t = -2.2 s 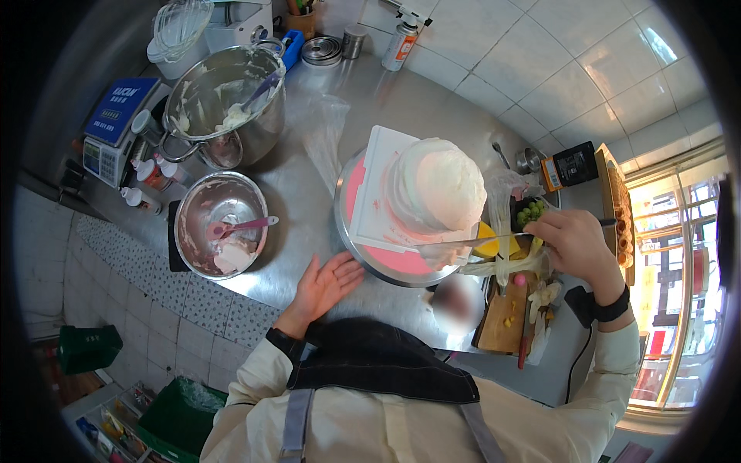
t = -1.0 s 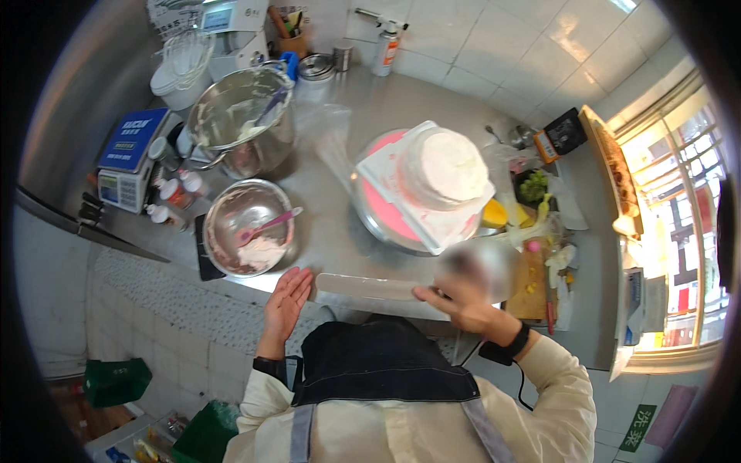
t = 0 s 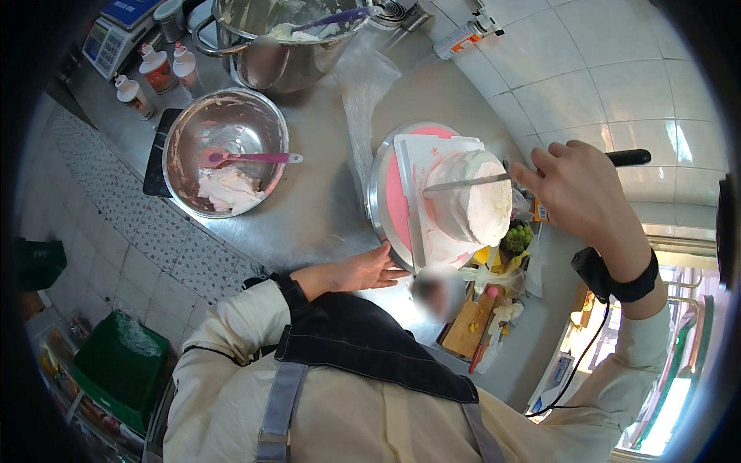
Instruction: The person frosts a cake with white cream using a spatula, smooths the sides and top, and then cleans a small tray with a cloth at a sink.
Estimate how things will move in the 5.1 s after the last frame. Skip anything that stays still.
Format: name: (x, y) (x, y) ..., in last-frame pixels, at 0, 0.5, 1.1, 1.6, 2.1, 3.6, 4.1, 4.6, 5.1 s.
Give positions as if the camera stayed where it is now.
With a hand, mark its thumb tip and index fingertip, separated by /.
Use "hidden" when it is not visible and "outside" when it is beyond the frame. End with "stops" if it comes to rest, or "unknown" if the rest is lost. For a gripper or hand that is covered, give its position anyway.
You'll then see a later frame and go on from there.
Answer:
long metal icing spatula with black handle: (515, 176) (513, 220) (531, 266) (268, 215) (346, 293) (497, 182) (492, 189) (507, 206) (520, 254)
white frosted cake on a square board: (459, 199) (456, 203) (454, 206) (454, 199) (454, 199) (444, 202) (442, 193) (445, 183) (453, 186)
left hand: (386, 239)/(413, 253) (343, 208)/(384, 225) (326, 197)/(366, 205) (279, 254)/(293, 242) (242, 235)/(259, 216) (389, 232)/(406, 230) (385, 198)/(395, 197) (366, 203)/(393, 214) (351, 203)/(366, 204)
right hand: (542, 184)/(532, 173) (538, 229)/(535, 220) (572, 290)/(557, 267) (294, 252)/(277, 217) (384, 324)/(375, 300) (534, 185)/(527, 174) (529, 197)/(523, 188) (540, 218)/(534, 207) (561, 278)/(547, 259)

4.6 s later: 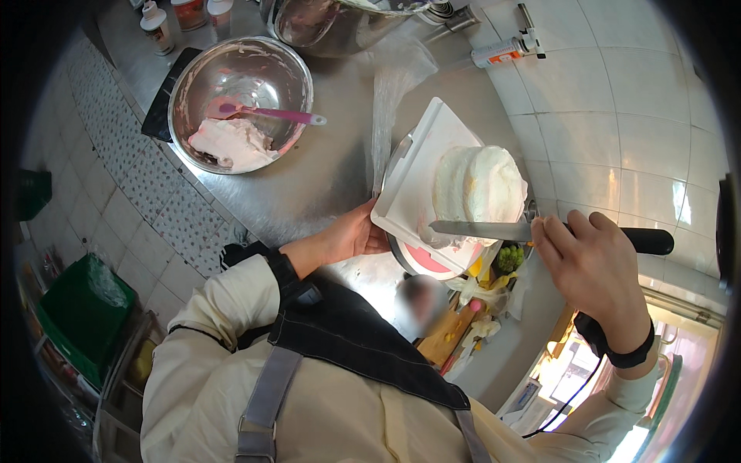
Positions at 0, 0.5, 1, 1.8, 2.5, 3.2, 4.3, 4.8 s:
long metal icing spatula with black handle: (528, 231) (523, 281) (297, 174) (525, 297) (539, 186) (537, 248) (520, 236) (525, 248)
white frosted cake on a square board: (465, 192) (475, 197) (485, 202) (485, 202) (480, 196) (483, 210) (491, 230) (486, 228)
metal cake turntable with pink top: (438, 201) (440, 206) (451, 214) (451, 214) (442, 206) (444, 207) (438, 203) (435, 201)
left hand: (377, 193)/(400, 210) (361, 189)/(376, 194) (270, 209)/(287, 195) (353, 211)/(367, 201) (374, 207)/(395, 227) (365, 197)/(387, 223) (354, 203)/(374, 225) (336, 172)/(364, 195)
right hand: (557, 252)/(554, 240) (557, 313)/(549, 292) (320, 222)/(308, 190) (534, 324)/(541, 308) (560, 204)/(563, 202) (555, 266)/(556, 258) (531, 262)/(531, 247) (547, 267)/(537, 255)

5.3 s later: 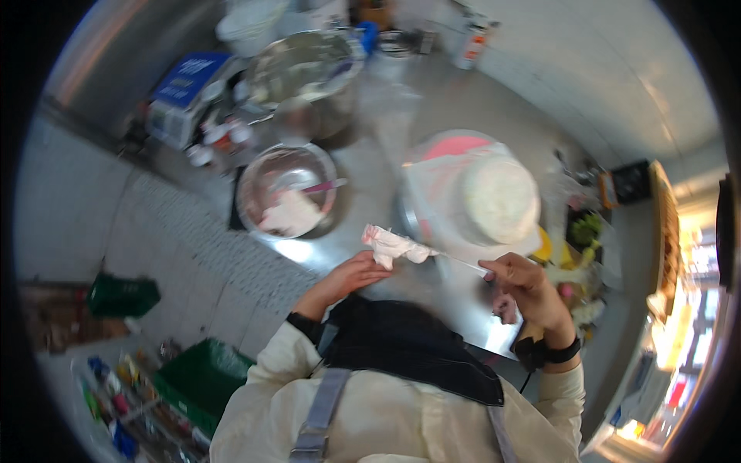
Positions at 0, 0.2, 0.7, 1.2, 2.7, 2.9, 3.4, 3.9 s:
long metal icing spatula with black handle: (454, 259) (352, 260) (332, 257) (465, 315) (546, 244) (539, 256) (538, 274) (535, 268)
white frosted cake on a square board: (491, 204) (491, 204) (491, 204) (491, 204) (478, 186) (477, 188) (482, 196) (490, 196)
left hand: (366, 260)/(381, 257) (311, 258)/(320, 244) (276, 253)/(281, 240) (341, 253)/(358, 244) (388, 195)/(398, 201) (394, 213)/(405, 211) (366, 206)/(394, 206) (356, 190)/(386, 194)
right hand: (504, 288)/(482, 266) (391, 279)/(369, 258) (372, 286)/(348, 263) (488, 341)/(485, 325) (554, 289)/(563, 263) (546, 302)/(556, 276) (555, 317)/(554, 297) (552, 316)/(553, 295)

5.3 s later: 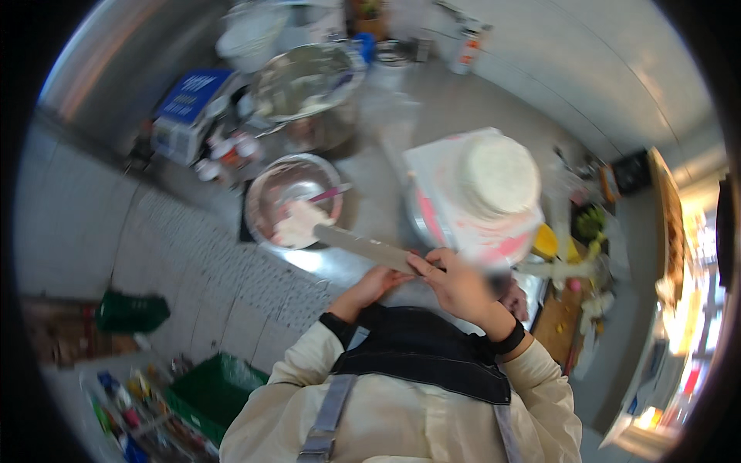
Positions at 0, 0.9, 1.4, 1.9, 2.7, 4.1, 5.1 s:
long metal icing spatula with black handle: (396, 257) (429, 292) (539, 279) (502, 284) (505, 285) (531, 264) (523, 324)
left hand: (394, 257)/(412, 253) (346, 264)/(356, 251) (408, 228)/(415, 229) (401, 216)/(410, 217) (422, 239)/(426, 234) (429, 239)/(433, 235) (426, 247)/(428, 258)
right hand: (432, 279)/(414, 260) (468, 312)/(451, 296) (536, 327)/(536, 317) (520, 313)/(515, 313) (516, 306)/(513, 312) (546, 290)/(538, 294) (532, 344)/(530, 345)

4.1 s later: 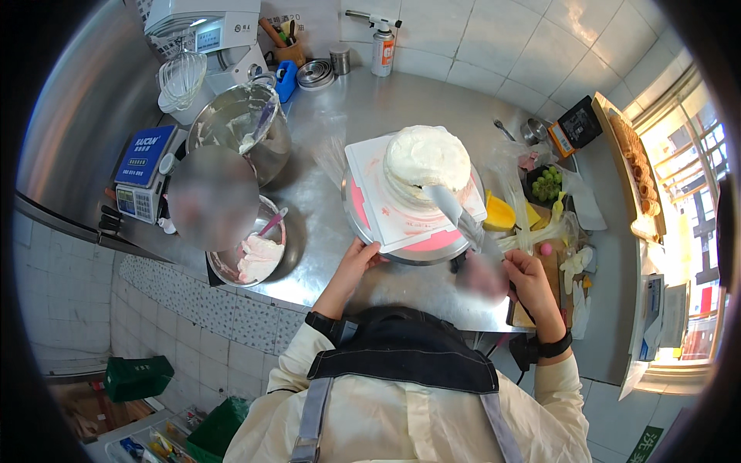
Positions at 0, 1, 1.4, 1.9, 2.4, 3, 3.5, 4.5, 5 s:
long metal icing spatula with black handle: (480, 241) (501, 300) (496, 282) (507, 282) (507, 282) (507, 282) (507, 282) hidden hidden
white frosted cake on a square board: (424, 174) (421, 173) (416, 176) (416, 176) (416, 176) (415, 171) (313, 145) hidden hidden
metal cake turntable with pink top: (412, 199) (418, 197) (417, 202) (417, 202) (395, 211) (407, 221) (407, 221) hidden hidden
left hand: (376, 243)/(380, 238) (376, 251)/(382, 261) (357, 299)/(363, 301) (315, 321)/(321, 314) (251, 312)/(258, 304) (344, 181)/(353, 184) (229, 206)/(244, 193) outside unknown
right hand: (503, 262)/(496, 268) (516, 316)/(514, 318) (512, 289)/(513, 283) (453, 253)/(447, 246) (449, 260)/(440, 255) (456, 241)/(448, 234) (415, 227)/(402, 209) unknown

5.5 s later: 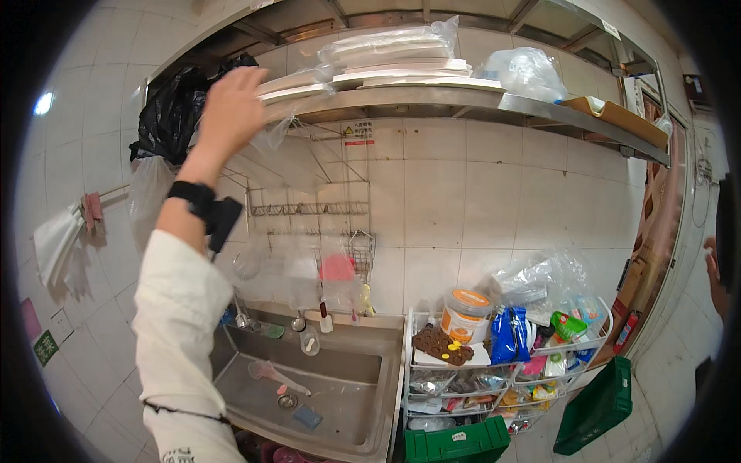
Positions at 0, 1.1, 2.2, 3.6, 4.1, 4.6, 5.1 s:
clean white square cake board: hidden hidden hidden (395, 63) (426, 49) (508, 94) (389, 270)
plastic-wrapped pack of white boards: (388, 45) (388, 45) (388, 45) (377, 40) (382, 26) (390, 46) hidden
left hand: (256, 95)/(263, 68) (330, 448)/(336, 437) (271, 95)/(273, 90) (353, 68)/(369, 50) (357, 35)/(361, 16) (390, 58)/(395, 45) (323, 230)/(343, 229)
right hand: (709, 253)/(710, 234) (545, 355)/(539, 355) (307, 78)/(310, 66) (422, 62)/(422, 62) (456, 43)/(442, 33) (567, 109)/(556, 98) (460, 346)/(461, 348)

